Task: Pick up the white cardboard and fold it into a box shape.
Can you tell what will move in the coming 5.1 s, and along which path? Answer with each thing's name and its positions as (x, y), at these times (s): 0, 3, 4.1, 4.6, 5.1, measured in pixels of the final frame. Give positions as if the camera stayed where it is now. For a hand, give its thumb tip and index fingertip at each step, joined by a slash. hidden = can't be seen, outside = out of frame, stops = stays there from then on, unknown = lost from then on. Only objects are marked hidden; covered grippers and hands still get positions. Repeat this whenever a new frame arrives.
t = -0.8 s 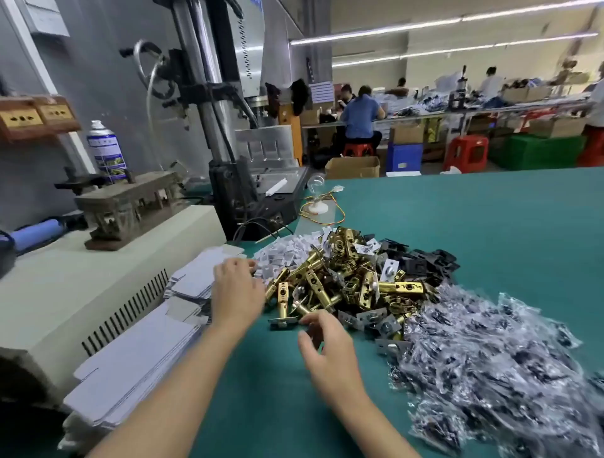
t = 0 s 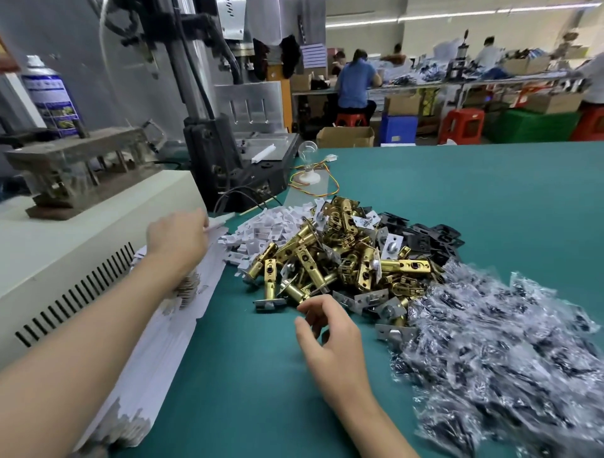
white cardboard box: (215, 223) (311, 328) (302, 329) (309, 329) (323, 352)
left hand: (200, 226)/(201, 222) (313, 305)/(318, 290) (276, 290)/(301, 304) (290, 296)/(285, 265) (295, 305)/(296, 301)
right hand: (298, 320)/(298, 316) (325, 296)/(316, 294) (319, 311)/(315, 316) (328, 295)/(335, 267) (335, 298)/(325, 298)

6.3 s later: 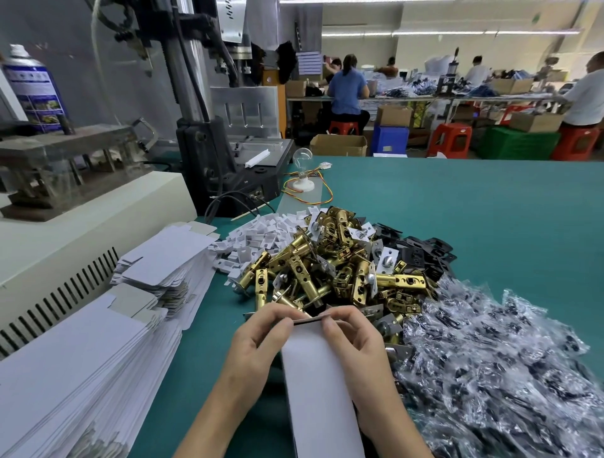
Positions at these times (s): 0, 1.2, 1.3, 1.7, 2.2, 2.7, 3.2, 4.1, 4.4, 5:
white cardboard box: (319, 387) (313, 399) (313, 401) (309, 405) (316, 403) (309, 395) (312, 394) (316, 396) (314, 399) (309, 304)
left hand: (290, 320)/(305, 320) (300, 322)/(292, 335) (301, 323)/(292, 336) (301, 325)/(292, 338) (303, 326)/(293, 337) (293, 318)/(288, 327) (289, 321)/(282, 329) (293, 320)/(310, 315) (293, 321)/(310, 319) (276, 295)/(284, 327)
right hand: (321, 317)/(317, 320) (312, 326)/(309, 323) (311, 327)/(308, 324) (309, 329)/(310, 329) (313, 327)/(311, 333) (307, 334)/(313, 324) (307, 333)/(311, 336) (319, 327)/(318, 323) (318, 328)/(317, 329) (300, 337)/(314, 311)

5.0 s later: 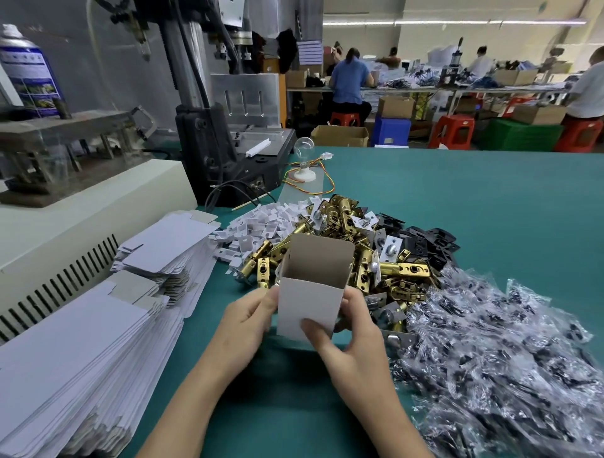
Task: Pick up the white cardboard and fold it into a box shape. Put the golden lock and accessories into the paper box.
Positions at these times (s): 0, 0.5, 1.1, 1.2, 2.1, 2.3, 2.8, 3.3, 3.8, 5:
white cardboard box: (312, 291) (303, 330) (307, 341) (306, 342) (302, 336) (300, 329) (302, 335) (306, 340) (307, 331) (301, 329)
golden lock latch: (403, 270) (403, 270) (403, 270) (403, 270) (397, 267) (392, 261) (314, 267) (310, 299) (307, 317) (314, 312)
left hand: (279, 281)/(287, 315) (318, 341)/(323, 309) (322, 370)/(332, 325) (321, 369)/(324, 327) (318, 363)/(322, 318) (318, 358)/(317, 312) (323, 360)/(322, 309) (319, 363)/(324, 317) (322, 364)/(322, 320) (240, 239)/(247, 235)
right hand: (304, 324)/(318, 298) (328, 334)/(311, 311) (433, 252)/(428, 251) (425, 259)/(426, 266) (417, 276)/(415, 259) (407, 257)/(408, 242) (325, 222)/(329, 211) (292, 312)/(307, 297) (344, 275)/(348, 293) (303, 327)/(315, 299)

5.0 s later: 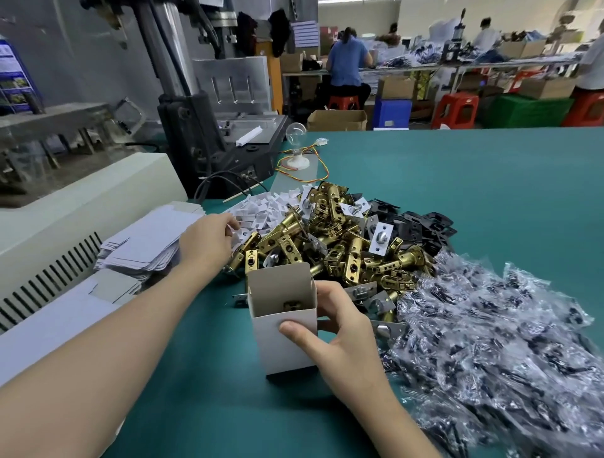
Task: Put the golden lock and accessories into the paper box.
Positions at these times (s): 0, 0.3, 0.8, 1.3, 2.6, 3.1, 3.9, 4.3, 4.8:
white cardboard box: (283, 323) (283, 322) (287, 328) (287, 325) (305, 327) (304, 325) (301, 326) (299, 329) (303, 324)
golden lock latch: (293, 306) (292, 305) (293, 309) (294, 307) (310, 313) (309, 310) hidden hidden (310, 305)
small white plastic piece: (236, 229) (228, 187) (269, 289) hidden hidden hidden hidden hidden hidden
black strike plate: hidden hidden hidden hidden (411, 223) (383, 164) (287, 284) (277, 302) hidden
left hand: (227, 232)/(235, 227) (212, 192)/(214, 171) (252, 284)/(277, 272) (265, 301)/(274, 285) (320, 369)/(316, 327) (319, 360)/(314, 316) (315, 353)/(305, 301) (315, 352)/(305, 303) (316, 356)/(312, 314)
right hand: (284, 322)/(298, 292) (283, 322)/(298, 292) (284, 326)/(299, 298) (285, 326)/(302, 292) (402, 233)/(425, 235) (388, 175)/(390, 170) (284, 274)/(279, 271) (286, 292)/(282, 299) (364, 231)/(361, 237)

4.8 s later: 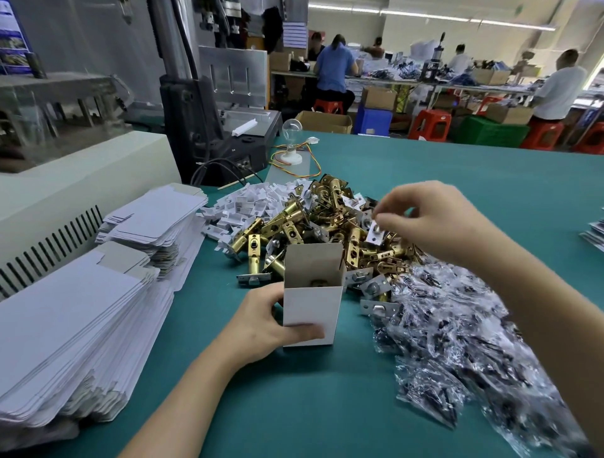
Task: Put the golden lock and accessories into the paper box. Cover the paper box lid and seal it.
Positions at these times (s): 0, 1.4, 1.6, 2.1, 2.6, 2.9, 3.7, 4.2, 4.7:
small clear bag of screws: hidden (340, 231) (311, 262) (307, 258) hidden hidden hidden hidden hidden
left hand: (324, 327)/(321, 291) (326, 325)/(317, 281) (328, 321)/(314, 275) (307, 287)/(281, 241) (302, 276)/(301, 254) (288, 267)/(299, 268) (295, 270)/(302, 269) (293, 267)/(296, 273) (294, 267)/(302, 254)
right hand: (374, 216)/(371, 221) (357, 227)/(351, 225) (309, 245)/(303, 245) (311, 235)/(313, 232) (324, 267)/(321, 262) (326, 268)/(325, 257) (313, 268)/(313, 272) (332, 264)/(333, 253) (341, 269)/(343, 241)

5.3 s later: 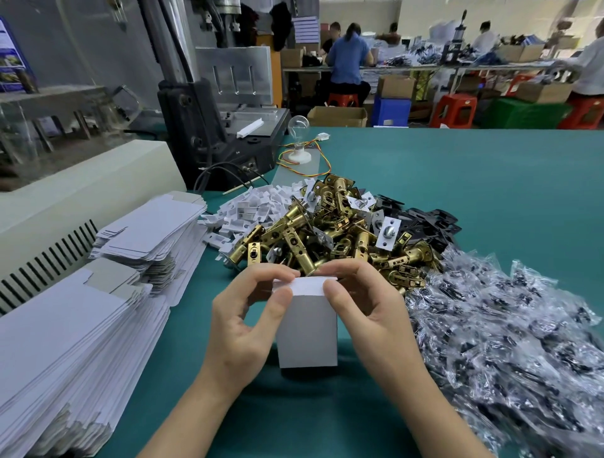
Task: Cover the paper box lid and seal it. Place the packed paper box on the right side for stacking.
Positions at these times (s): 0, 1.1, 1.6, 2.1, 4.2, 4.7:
white cardboard box: (308, 323) (307, 327) (308, 321) (302, 309) (478, 234) (478, 234)
flat white cardboard blank: (151, 225) (151, 225) (151, 225) (151, 225) (151, 225) (136, 221)
left hand: (283, 282)/(293, 275) (300, 301)/(298, 293) (289, 288)/(299, 279) (290, 289)/(283, 264) unknown
right hand: (328, 280)/(320, 273) (321, 299)/(319, 294) (323, 293)/(321, 285) (290, 320)/(323, 266) (195, 233)/(157, 213) (184, 221)/(157, 214)

